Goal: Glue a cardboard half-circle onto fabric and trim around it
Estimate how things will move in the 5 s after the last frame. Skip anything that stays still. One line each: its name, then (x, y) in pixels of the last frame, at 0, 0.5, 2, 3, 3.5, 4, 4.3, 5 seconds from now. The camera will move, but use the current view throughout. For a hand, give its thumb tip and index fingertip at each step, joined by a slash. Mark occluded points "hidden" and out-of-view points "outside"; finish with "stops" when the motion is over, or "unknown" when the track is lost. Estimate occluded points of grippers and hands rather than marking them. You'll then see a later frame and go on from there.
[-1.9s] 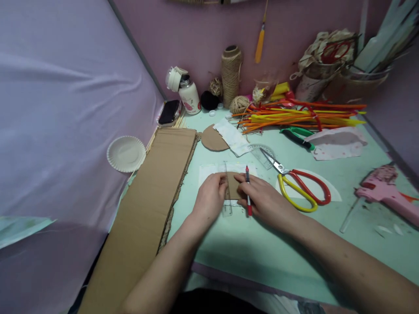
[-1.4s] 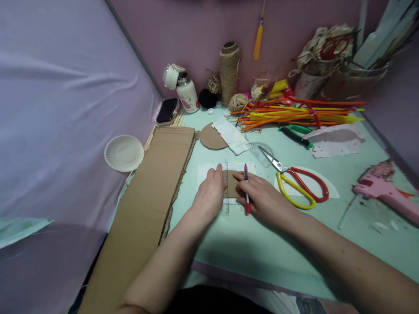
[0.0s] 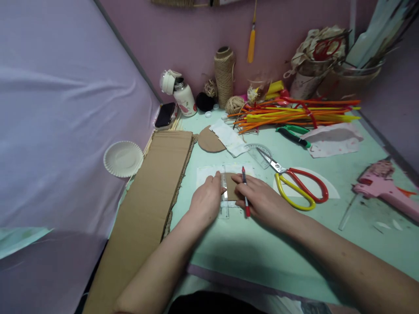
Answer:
red pen: (245, 192) (246, 192) (241, 191) (257, 188) (258, 184) (252, 180) (238, 192) (254, 184)
right hand: (238, 200)/(237, 198) (238, 200)/(238, 199) (230, 208)/(232, 198) (246, 183)/(239, 176) (245, 181)/(240, 180) (239, 176)/(236, 177) (228, 191)/(221, 185) (241, 179)/(233, 172)

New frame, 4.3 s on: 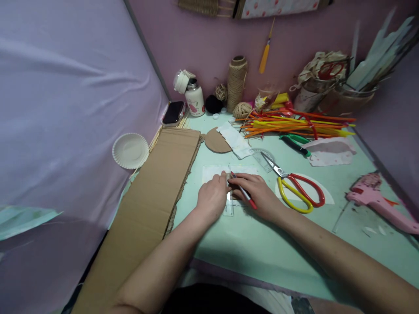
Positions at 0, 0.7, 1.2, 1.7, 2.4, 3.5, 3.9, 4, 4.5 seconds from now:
red pen: (244, 190) (261, 183) (255, 179) (250, 178) (249, 178) (253, 205) (288, 177) (308, 172) (293, 199)
scissors with red and yellow handles: (289, 181) (289, 181) (289, 181) (289, 181) (289, 181) (289, 181) (289, 181) (285, 175) (266, 187)
right hand: (234, 189)/(227, 183) (248, 178)/(241, 172) (244, 177)/(243, 179) (241, 176)/(238, 176) (240, 177)/(238, 176) (241, 198)/(245, 207) (273, 175)/(262, 168) (290, 172)/(285, 168) (275, 197)/(275, 188)

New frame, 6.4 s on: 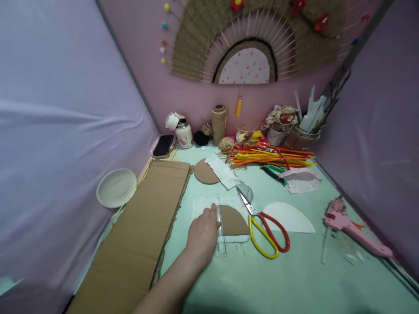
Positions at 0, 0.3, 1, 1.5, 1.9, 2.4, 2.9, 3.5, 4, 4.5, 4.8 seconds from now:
clear straight ruler: (219, 226) (220, 224) (221, 226) (221, 224) (220, 224) (217, 219) (212, 218) (200, 202) stops
red pen: hidden (367, 235) (279, 192) (269, 200) (265, 203) (266, 201) (269, 199) (256, 179) (258, 181) (260, 182) (264, 177)
left hand: (214, 221)/(214, 206) (214, 221)/(214, 206) (214, 222)/(214, 206) (215, 221)/(211, 204) (225, 238)/(216, 210) (207, 232)/(209, 209) (206, 230)/(205, 209) (198, 207)/(194, 193) unknown

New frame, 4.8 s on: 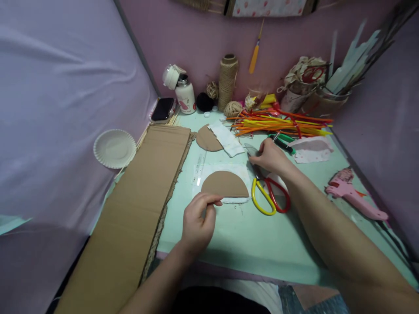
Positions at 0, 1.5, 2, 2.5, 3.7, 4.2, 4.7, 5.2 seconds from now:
red pen: (270, 144) (230, 172) (229, 173) (230, 172) (243, 178) stops
clear plastic protractor: (252, 152) hidden hidden hidden (223, 186) stops
right hand: (251, 158)/(258, 150) (228, 187)/(224, 188) (228, 188)/(224, 189) (226, 191)/(224, 191) (233, 193)/(235, 192) stops

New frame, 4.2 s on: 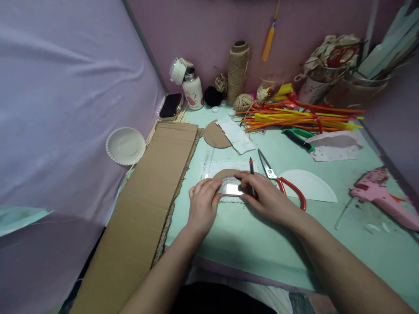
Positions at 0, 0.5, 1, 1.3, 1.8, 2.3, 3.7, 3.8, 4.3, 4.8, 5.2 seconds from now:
left hand: (219, 193)/(222, 183) (217, 192)/(222, 184) (218, 193)/(221, 185) (217, 193)/(221, 185) (217, 192)/(219, 183) (218, 192)/(220, 184) (221, 194)/(224, 193) stops

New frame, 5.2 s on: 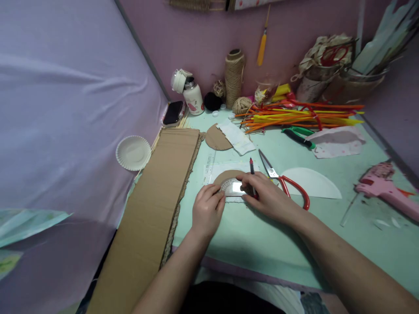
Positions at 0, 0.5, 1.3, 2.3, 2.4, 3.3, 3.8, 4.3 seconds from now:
left hand: (224, 195)/(226, 193) (224, 195)/(227, 193) (224, 195)/(226, 194) (224, 205)/(232, 186) (223, 206)/(229, 186) (225, 207)/(228, 187) (225, 205)/(231, 192) (231, 208)/(234, 188)

